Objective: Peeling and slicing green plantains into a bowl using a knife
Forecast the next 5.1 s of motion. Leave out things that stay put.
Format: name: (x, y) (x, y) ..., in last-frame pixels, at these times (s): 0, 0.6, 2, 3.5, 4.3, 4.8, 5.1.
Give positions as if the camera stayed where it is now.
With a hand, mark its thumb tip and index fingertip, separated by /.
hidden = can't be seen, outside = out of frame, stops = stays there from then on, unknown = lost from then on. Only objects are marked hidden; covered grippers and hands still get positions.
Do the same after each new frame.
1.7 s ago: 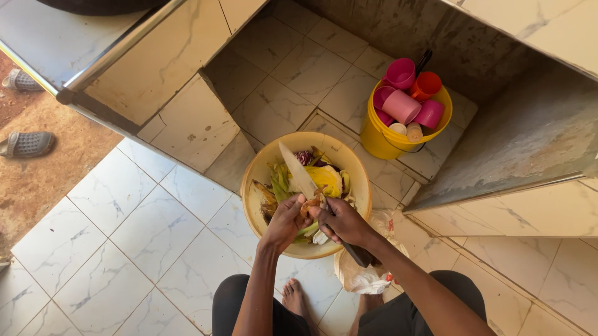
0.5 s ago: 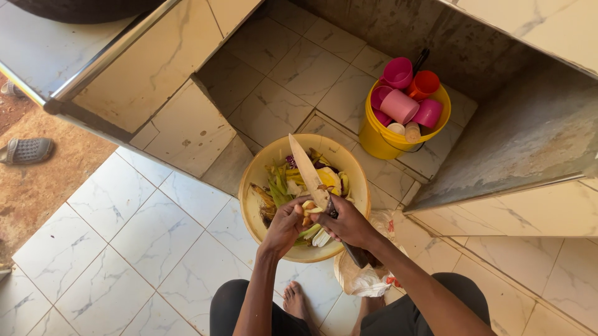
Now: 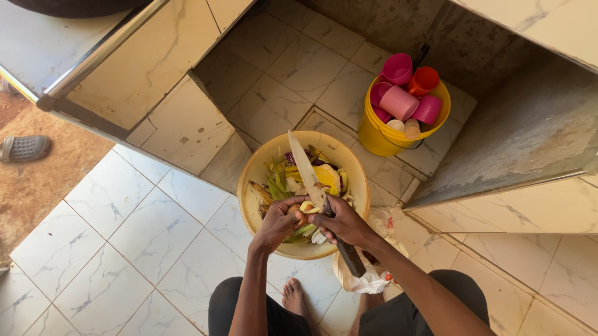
small potato: (306, 209) (303, 211) (301, 211) (266, 195) hidden hidden hidden
small potato: hidden hidden hidden hidden (300, 206) (287, 204) (299, 205)
left hand: (303, 213)/(311, 201) (304, 213)/(310, 204) (297, 218)/(304, 204) (264, 193)/(269, 188) outside (279, 202)/(287, 196) (289, 195)/(301, 187)
right hand: (307, 216)/(322, 215) (308, 217)/(316, 222) (299, 215)/(319, 220) (311, 187)/(309, 213) (307, 206)/(305, 196) (299, 201)/(315, 205) (294, 210)/(314, 215)

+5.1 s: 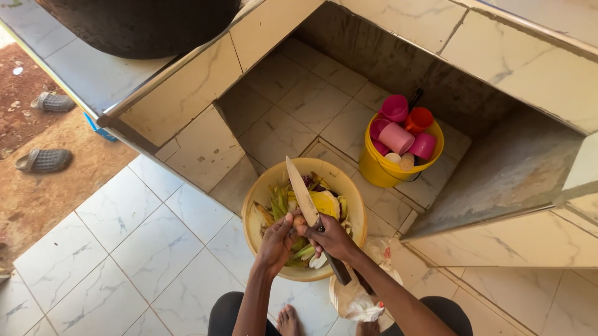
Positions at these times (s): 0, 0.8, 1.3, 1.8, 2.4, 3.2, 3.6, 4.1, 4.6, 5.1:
left hand: (291, 212)/(303, 206) (297, 209)/(304, 207) (300, 218)/(308, 208) (301, 219)/(304, 208) (300, 218)/(309, 212) (301, 215)/(305, 207) (301, 219)/(310, 209) (302, 221)/(307, 210) (300, 223)/(307, 215) (303, 218)/(307, 205)
right hand: (295, 225)/(312, 231) (306, 218)/(312, 210) (307, 218)/(318, 226) (305, 220)/(312, 231) (306, 222)/(317, 232) (306, 219)/(313, 215) (310, 219)/(319, 227) (312, 219)/(315, 235) (307, 227)/(314, 233) (311, 221)/(309, 227)

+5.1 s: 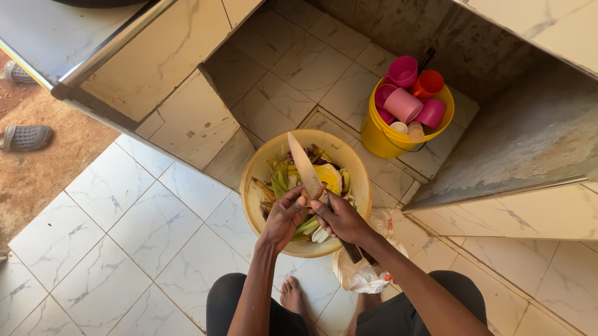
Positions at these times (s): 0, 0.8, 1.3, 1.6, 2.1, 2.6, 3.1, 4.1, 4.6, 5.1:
right hand: (314, 201)/(311, 206) (315, 198)/(316, 195) (316, 197)/(317, 194) (313, 191)/(317, 213) (310, 203)/(323, 209) (312, 199)/(313, 209) (312, 197)/(325, 206) (309, 201)/(321, 213) (314, 192)/(314, 209) (314, 193)/(322, 208)

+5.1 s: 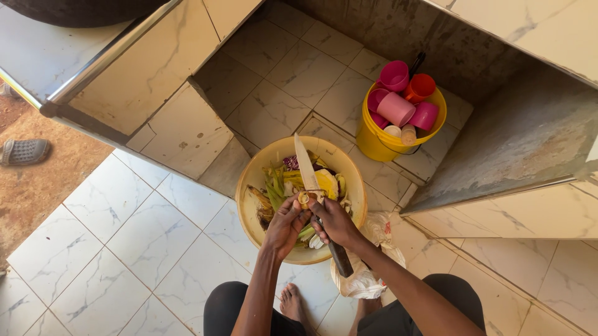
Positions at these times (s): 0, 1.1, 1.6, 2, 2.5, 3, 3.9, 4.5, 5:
right hand: (308, 199)/(317, 213) (301, 202)/(309, 208) (302, 200)/(309, 203) (301, 199)/(308, 196) (305, 205)/(313, 214) (301, 206)/(311, 232) (306, 202)/(314, 216) (309, 201)/(308, 195) (308, 193)/(312, 215)

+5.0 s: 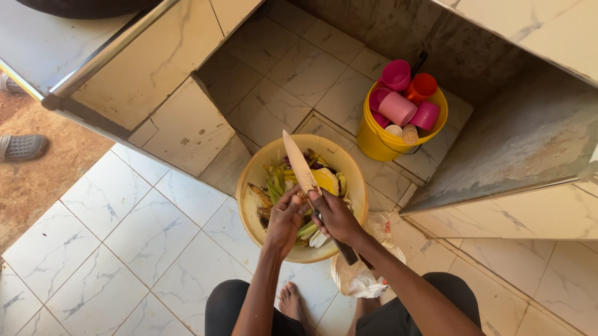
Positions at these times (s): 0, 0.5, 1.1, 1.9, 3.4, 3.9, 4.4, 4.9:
left hand: (300, 193)/(304, 181) (296, 204)/(304, 192) (299, 200)/(309, 191) (296, 193)/(298, 184) (298, 201)/(302, 186) (292, 197)/(299, 182) (298, 202)/(307, 189) (288, 198)/(292, 182)
right hand: (311, 190)/(314, 212) (304, 206)/(312, 212) (303, 207)/(314, 220) (313, 188)/(312, 209) (301, 205)/(312, 214) (319, 183)/(318, 214) (300, 201)/(316, 208) (302, 202)/(306, 215)

